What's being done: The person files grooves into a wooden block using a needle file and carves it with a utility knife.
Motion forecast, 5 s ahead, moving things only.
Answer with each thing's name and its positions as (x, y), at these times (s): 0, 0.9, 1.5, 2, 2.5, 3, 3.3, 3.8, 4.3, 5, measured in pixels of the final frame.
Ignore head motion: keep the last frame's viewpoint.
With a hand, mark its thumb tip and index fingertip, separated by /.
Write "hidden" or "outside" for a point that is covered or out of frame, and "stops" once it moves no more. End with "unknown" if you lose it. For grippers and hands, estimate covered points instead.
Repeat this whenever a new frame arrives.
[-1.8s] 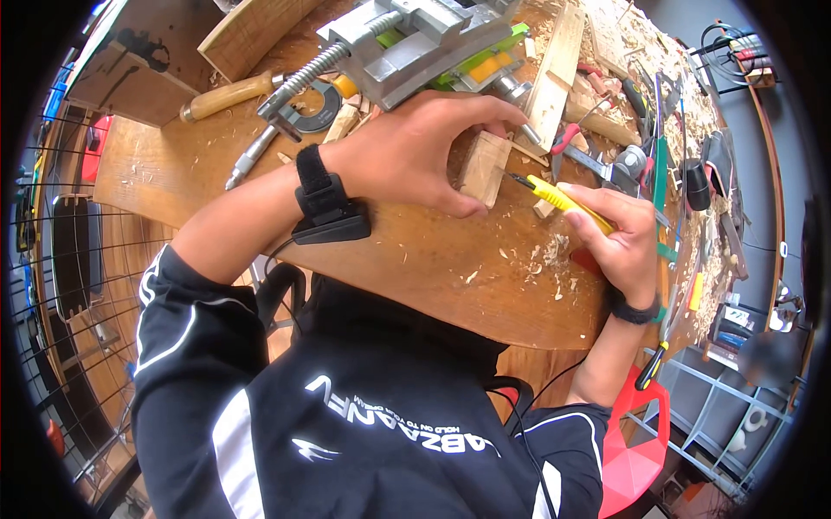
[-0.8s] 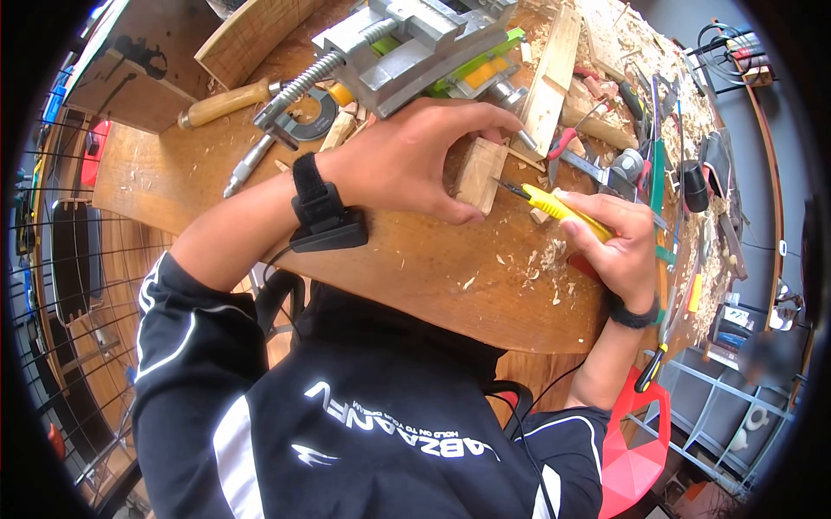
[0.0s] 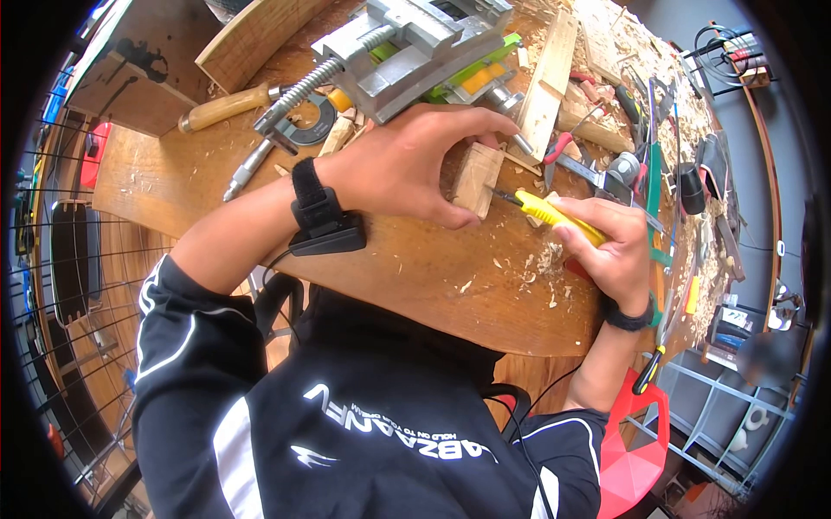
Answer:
yellow utility knife: (545, 213) (549, 210) (546, 208) (544, 207) (543, 206) (546, 207) (544, 212) (550, 210) (587, 177) (641, 166)
right hand: (560, 228)/(556, 199) (562, 224)/(560, 194) (559, 224)/(558, 194) (558, 221)/(559, 193) (557, 220)/(557, 190) (560, 221)/(561, 190) (559, 226)/(558, 196) (563, 226)/(561, 198) (594, 196)/(596, 172) (645, 188)/(652, 162)

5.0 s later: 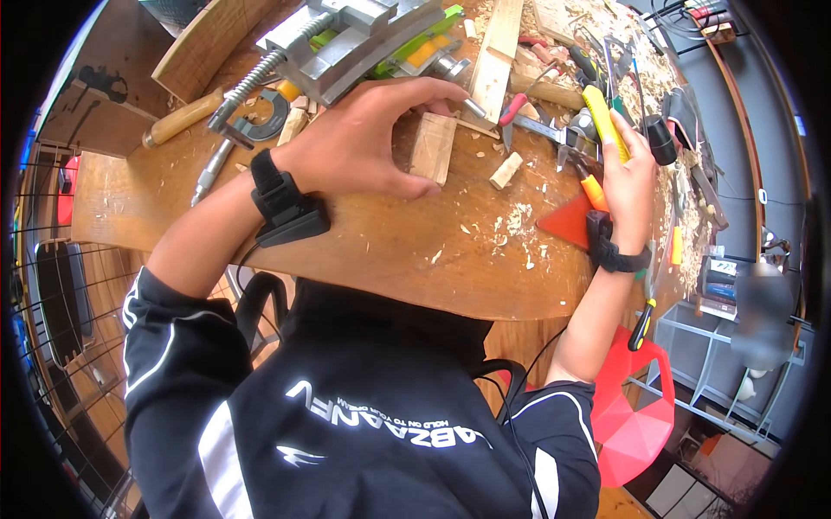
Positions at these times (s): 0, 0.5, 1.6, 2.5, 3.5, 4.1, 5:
red-handled needle file: (523, 97) (523, 97) (519, 113) (540, 112) (539, 122) (545, 109) (522, 142)
right hand: (609, 140)/(614, 114) (614, 135)/(621, 123) (524, 101)/(520, 103) (554, 123)/(539, 96) (564, 131)/(533, 119) (589, 131)/(554, 107) (548, 124)/(529, 134)

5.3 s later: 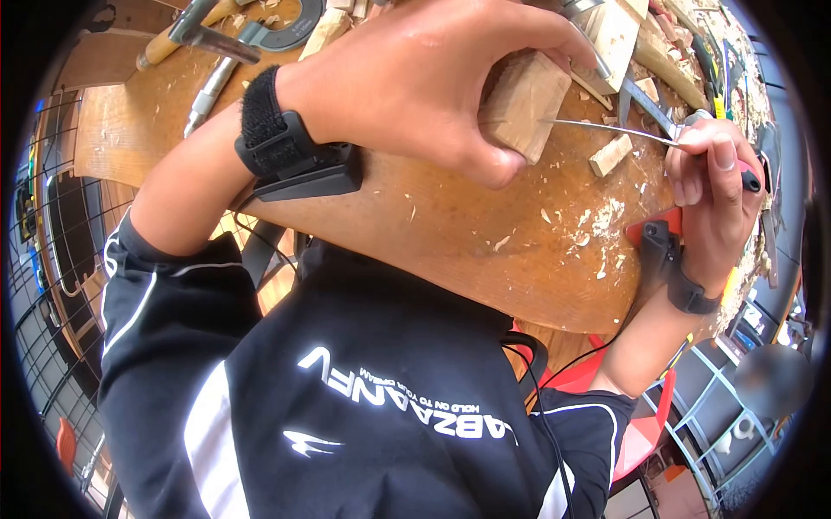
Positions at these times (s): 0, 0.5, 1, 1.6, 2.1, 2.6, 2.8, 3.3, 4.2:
red-handled needle file: (662, 140) (675, 135) (671, 126) (619, 113) (589, 113) (603, 120) (571, 101) (590, 110) (595, 107)
left hand: (515, 159)/(611, 61) (512, 138)/(593, 51) (513, 141)/(599, 50) (505, 138)/(582, 54) (506, 141)/(578, 49) (507, 146)/(577, 58) (504, 148)/(576, 68) (504, 152)/(569, 60) (511, 148)/(575, 55)
right hand: (722, 139)/(679, 132) (734, 134)/(695, 130) (728, 130)/(688, 120) (641, 127)/(628, 115) (642, 167)/(607, 116) (660, 178)/(618, 120) (642, 163)/(595, 104) (659, 176)/(614, 117) (665, 169)/(619, 119)

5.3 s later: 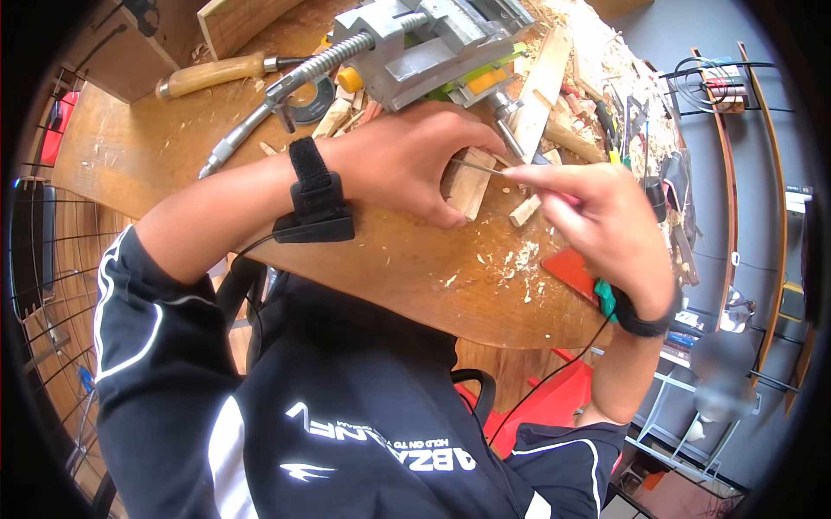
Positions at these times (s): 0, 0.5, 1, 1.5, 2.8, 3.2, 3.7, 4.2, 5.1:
red-handled needle file: (499, 173) (507, 174) (489, 170) (504, 176) (536, 195) (533, 193) (582, 177) (583, 170) (566, 177)
right hand: (554, 197)/(521, 174) (552, 198)/(520, 175) (545, 201)/(514, 178) (551, 205)/(519, 179) (577, 225)/(552, 196) (573, 220)/(549, 190) (598, 185)/(597, 174) (607, 180)/(596, 166) (573, 168)/(569, 171)

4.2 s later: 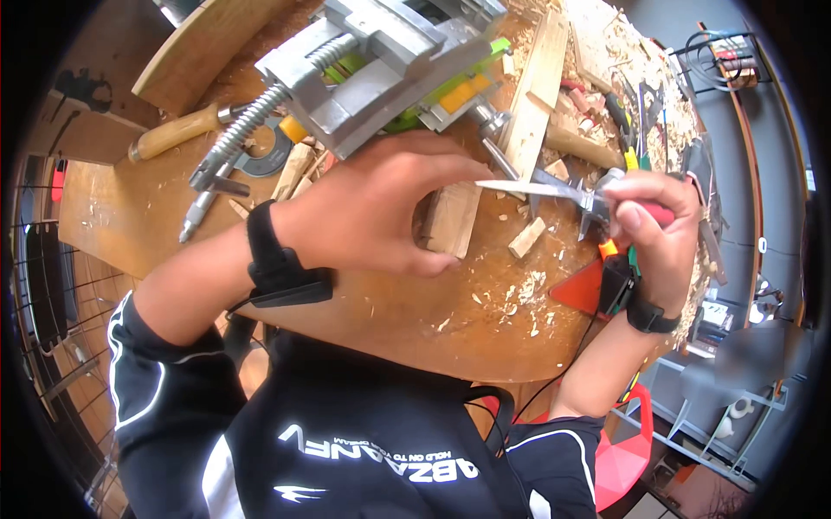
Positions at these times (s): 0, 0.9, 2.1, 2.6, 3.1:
red-handled needle file: (587, 196) (567, 205) (564, 198) (562, 201) hidden
right hand: (617, 209)/(604, 188) (574, 195)/(571, 195) (579, 185)/(574, 193) (575, 183)/(570, 193) unknown

